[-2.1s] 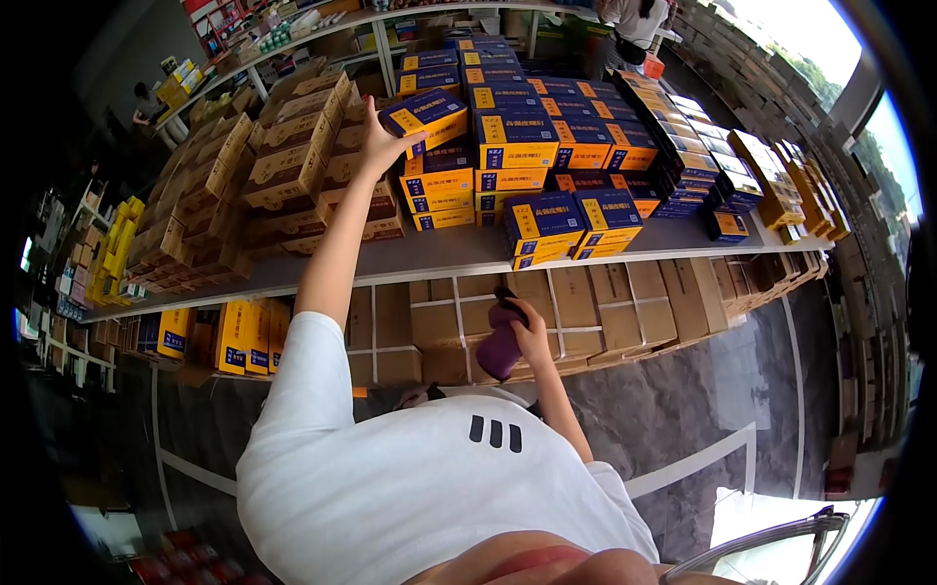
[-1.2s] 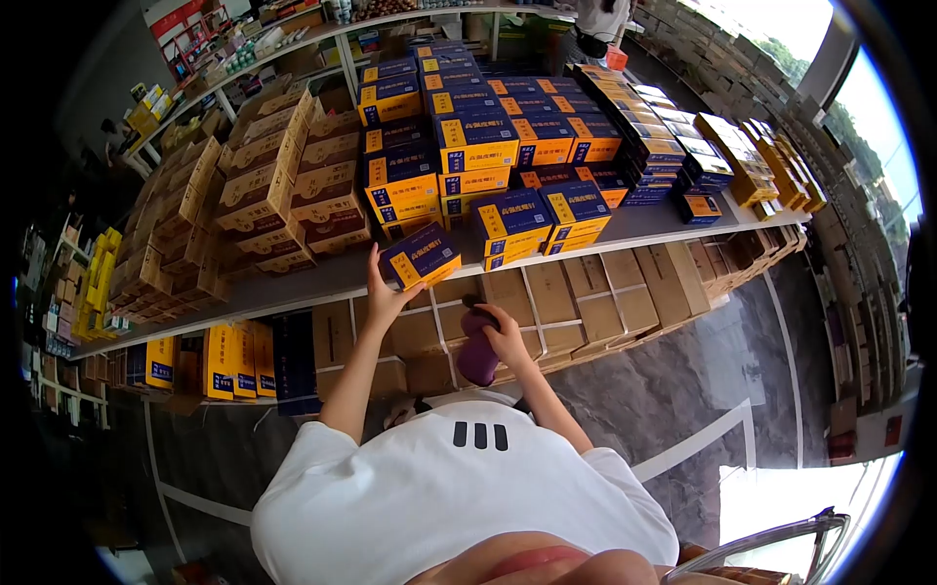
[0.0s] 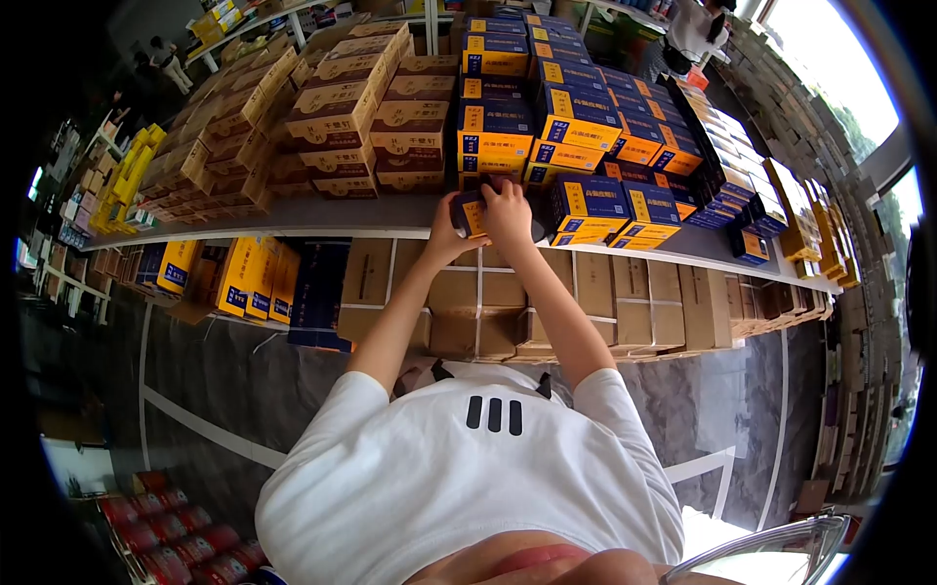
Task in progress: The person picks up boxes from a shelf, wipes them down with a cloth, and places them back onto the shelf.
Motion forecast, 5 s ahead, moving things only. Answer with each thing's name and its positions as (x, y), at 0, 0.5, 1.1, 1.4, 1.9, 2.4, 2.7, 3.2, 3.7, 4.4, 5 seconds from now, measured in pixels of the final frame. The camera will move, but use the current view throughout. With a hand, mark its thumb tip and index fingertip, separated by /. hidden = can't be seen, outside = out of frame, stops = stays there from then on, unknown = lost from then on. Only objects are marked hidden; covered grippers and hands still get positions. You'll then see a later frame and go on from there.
purple cloth: (501, 196) (508, 242) (507, 227) (498, 218) (495, 219) (515, 243) (508, 241) (516, 246) (496, 244) (505, 242) (511, 243)
right hand: (492, 207)/(485, 189) (506, 247)/(496, 230) (508, 236)/(503, 215) (480, 215)/(475, 207) (483, 216)/(483, 204) (514, 246)/(516, 233) (509, 252)/(505, 228) (515, 239)/(518, 224) (502, 203)/(506, 198) (494, 217)/(492, 199) (522, 240)/(526, 212)

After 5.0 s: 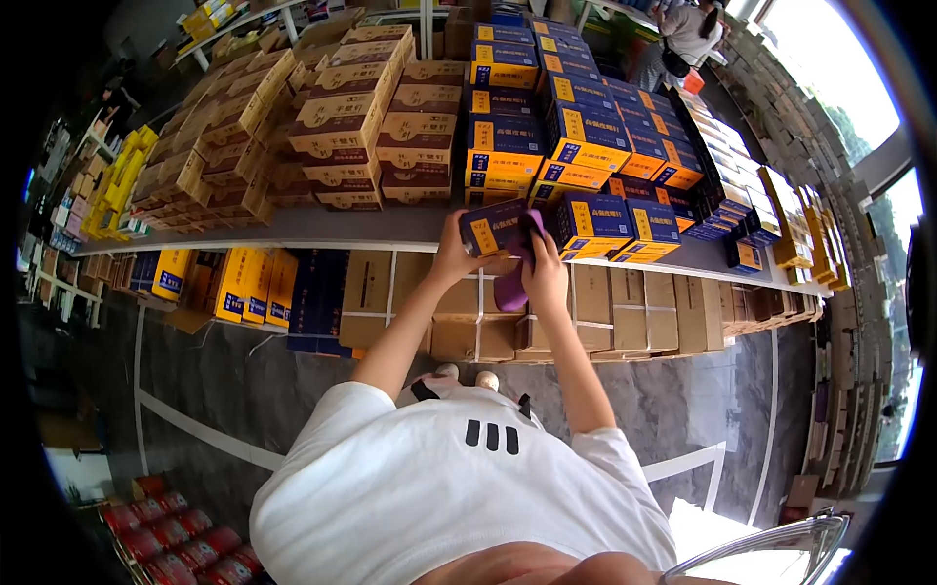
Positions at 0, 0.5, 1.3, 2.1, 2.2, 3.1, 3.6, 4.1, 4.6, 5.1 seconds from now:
purple cloth: (520, 263) (481, 275) (463, 297) (495, 280) (473, 296) (495, 280) (502, 305) (511, 283) (484, 273) (471, 270)
left hand: (499, 257)/(471, 210) (488, 245)/(467, 206) (487, 243)/(463, 210) (476, 266)/(482, 256) (474, 262)/(480, 258) (470, 236)/(516, 213) (486, 259)/(508, 208) (479, 263)/(491, 204) (487, 257)/(489, 204) (493, 229)/(489, 204)
right hand: (530, 260)/(535, 233) (505, 265)/(521, 249) (483, 284)/(495, 263) (492, 275)/(514, 267) (484, 287)/(501, 273) (513, 273)/(535, 249) (512, 308)/(531, 284) (502, 297)/(502, 273) (493, 276)/(525, 258) (470, 274)/(493, 253)

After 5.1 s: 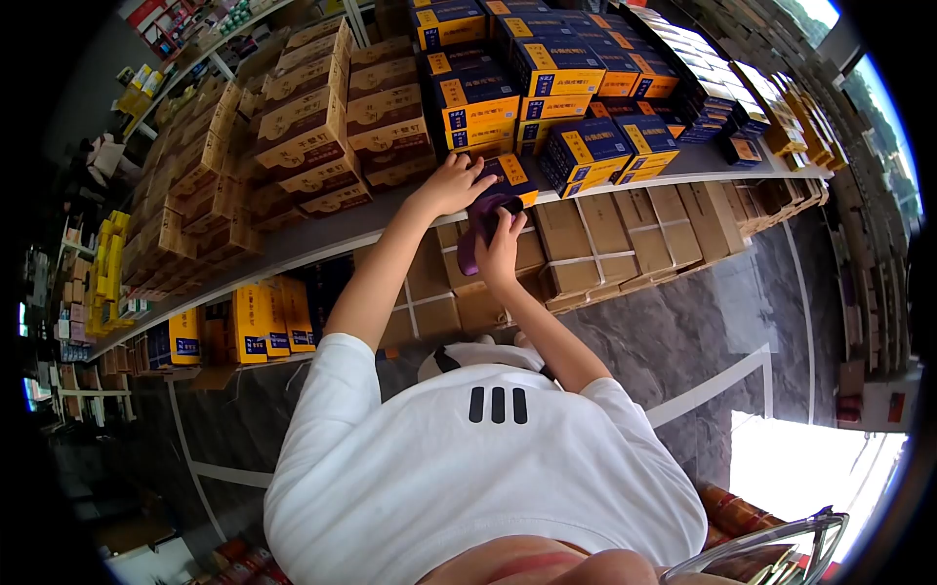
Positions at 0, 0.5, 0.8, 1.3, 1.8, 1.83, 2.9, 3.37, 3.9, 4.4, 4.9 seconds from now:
purple cloth: (480, 230) (481, 235) (490, 248) (498, 255) (485, 220) (483, 217) (458, 245) (466, 251) (467, 250) (512, 249) (498, 259)
left hand: (490, 182)/(478, 160) (490, 182)/(480, 160) (488, 183)/(477, 159) (481, 176)/(465, 185) (465, 185)/(464, 178) stops
right hand: (481, 234)/(498, 205) (479, 253)/(470, 232) (492, 259)/(488, 241) (507, 237)/(512, 216) (484, 246)/(475, 228) (482, 245)/(473, 228) (460, 261)/(457, 252) (465, 259)/(461, 249) (470, 261)/(465, 251) (517, 255)/(512, 242) (500, 260)/(493, 248)

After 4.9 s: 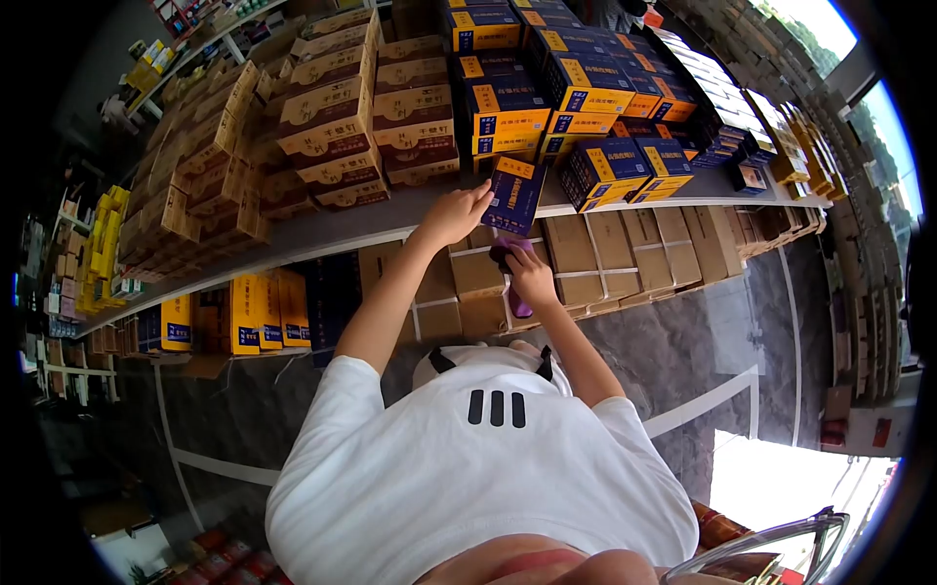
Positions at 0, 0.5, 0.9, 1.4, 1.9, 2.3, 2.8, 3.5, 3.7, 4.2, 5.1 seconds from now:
blue and yellow screw box: (512, 195) (512, 194) (521, 187) (521, 194) (563, 178) (669, 137) stops
blue and yellow screw box: (483, 23) (483, 23) (483, 23) (483, 23) (483, 23) (483, 23) (483, 23) (483, 23) (479, 22) (479, 13) (501, 200)
purple cloth: (512, 268) (513, 280) (535, 267) (560, 284) (578, 281) (605, 280) (603, 271) (553, 249) (556, 249) (554, 252) (565, 247)
left hand: (488, 196)/(486, 186) (486, 202)/(481, 219) (526, 228)/(514, 227) (501, 205)/(553, 173) (567, 214)/(590, 138) (690, 167)/(663, 110) (687, 167)/(680, 136) (486, 38)/(431, 20) (481, 40)/(436, 13) (480, 25)/outside (501, 230)/(465, 177)
right hand: (514, 269)/(508, 257) (518, 273)/(515, 251) (541, 242)/(545, 222) (567, 269)/(566, 247) (585, 269)/(582, 248) (609, 271)/(608, 249) (608, 263)/(605, 241) (558, 246)/(546, 221) (563, 246)/(555, 220) (558, 247)/(552, 222) (579, 244)/(576, 217)

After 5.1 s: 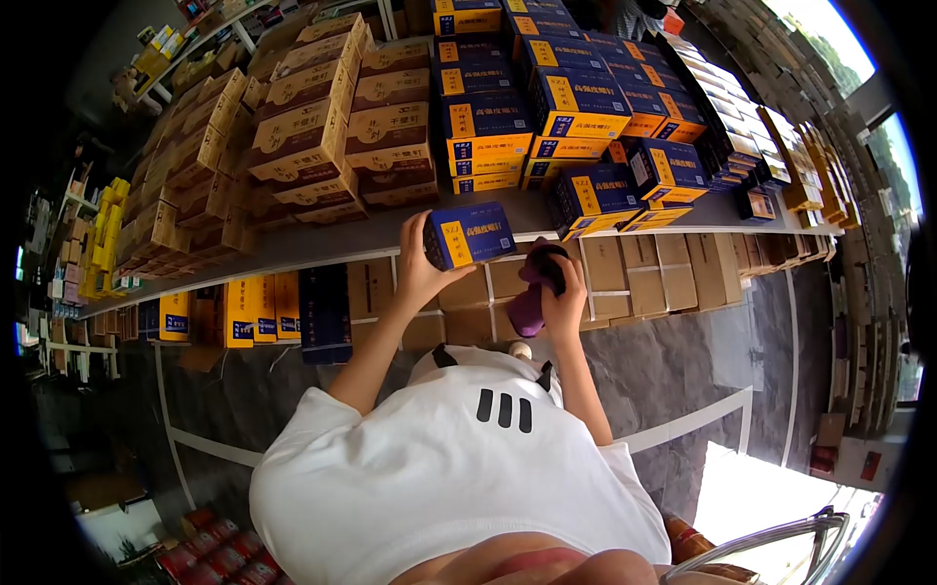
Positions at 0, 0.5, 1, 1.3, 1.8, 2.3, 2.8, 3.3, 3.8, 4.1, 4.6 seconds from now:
blue and yellow screw box: (470, 235) (481, 215) (477, 218) (475, 218) (478, 216) (476, 221) (475, 212) (473, 218) (487, 222) stops
purple cloth: (536, 287) (451, 219) (508, 238) (485, 244) (453, 242) (518, 278) (462, 280) (468, 301) (502, 288) (486, 299) (489, 244)
left hand: (471, 265)/(432, 211) (472, 240)/(453, 205) (476, 252)/(444, 200) (466, 256)/(444, 199) (463, 252)/(444, 202) (470, 258)/(444, 197) (455, 227)/(437, 197) (455, 233)/(434, 210) (460, 272)/(470, 255) (458, 271)/(475, 258) (457, 230)/(465, 204)
right hand: (552, 284)/(550, 256) (450, 227)/(443, 212) (509, 232)/(508, 211) (491, 243)/(486, 230) (460, 224)/(451, 208) (542, 260)/(544, 233) (465, 268)/(474, 249) (481, 284)/(490, 264) (516, 272)/(533, 257) (489, 285)/(500, 267) (477, 252)/(473, 246)

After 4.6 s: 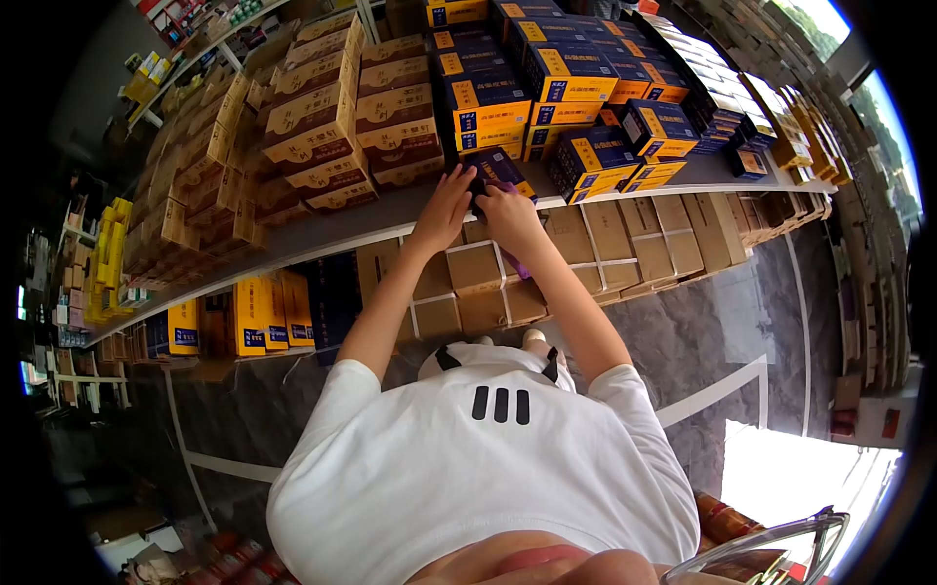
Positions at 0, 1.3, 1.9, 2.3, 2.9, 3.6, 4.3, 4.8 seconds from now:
blue and yellow screw box: (498, 178) (500, 178) (500, 176) (500, 178) (503, 179) (622, 136) (607, 133) (607, 133)
purple cloth: (501, 205) (474, 251) (475, 251) (518, 272) (572, 275) (599, 268) (619, 222) (588, 239)
left hand: (470, 193)/(474, 169) (462, 216)/(471, 193) (455, 193)/(446, 172) (492, 196)/(467, 150) (510, 206)/(493, 146) (632, 163)/(633, 109) (601, 161)/(583, 151) (581, 241)/(579, 233)
right hand: (490, 214)/(485, 208) (475, 231)/(489, 211) (476, 232)/(483, 211) (522, 260)/(527, 243) (583, 263)/(592, 248) (609, 259)/(618, 244) (625, 205)/(633, 171) (608, 210)/(606, 196)

